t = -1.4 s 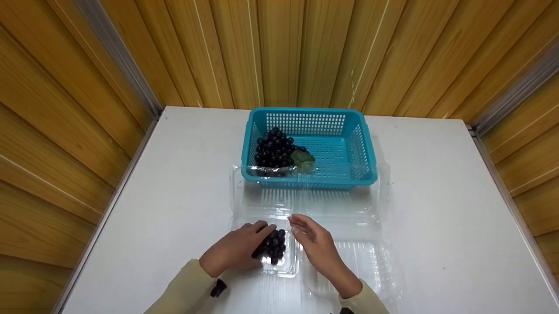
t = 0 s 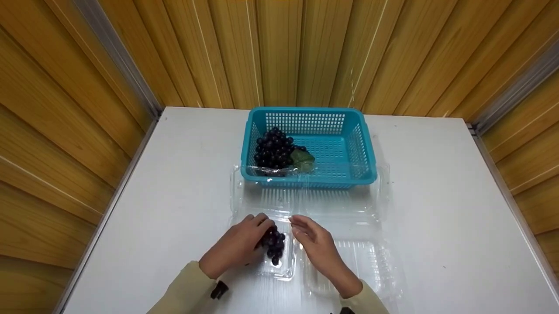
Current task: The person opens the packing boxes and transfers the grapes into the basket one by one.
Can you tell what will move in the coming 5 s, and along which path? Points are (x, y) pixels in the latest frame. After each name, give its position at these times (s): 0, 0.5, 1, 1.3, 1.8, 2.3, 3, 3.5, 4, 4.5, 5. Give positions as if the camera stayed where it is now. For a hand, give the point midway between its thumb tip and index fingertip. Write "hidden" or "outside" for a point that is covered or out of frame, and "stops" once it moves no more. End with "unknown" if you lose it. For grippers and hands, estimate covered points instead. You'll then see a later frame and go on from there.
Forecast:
bunch of dark purple grapes: (272, 244) (269, 237) (268, 233) (269, 227) (273, 215) (279, 206) (281, 191) (284, 179) (287, 167) (289, 154) (294, 142)
left hand: (274, 239) (272, 237) (270, 230) (271, 226) (273, 214) (280, 205) (281, 190) (284, 177) (288, 165) (292, 152) (298, 140)
right hand: (297, 225) (297, 226) (297, 227) (298, 227) (300, 226) (305, 223) (310, 223) (313, 222) (316, 219) stops

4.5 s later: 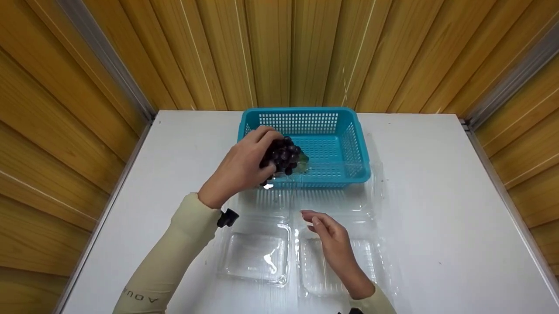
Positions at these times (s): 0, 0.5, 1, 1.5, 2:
bunch of dark purple grapes: (281, 155) (286, 143) (291, 136) stops
left hand: (284, 153) (290, 141) (294, 133) (298, 130) (300, 133)

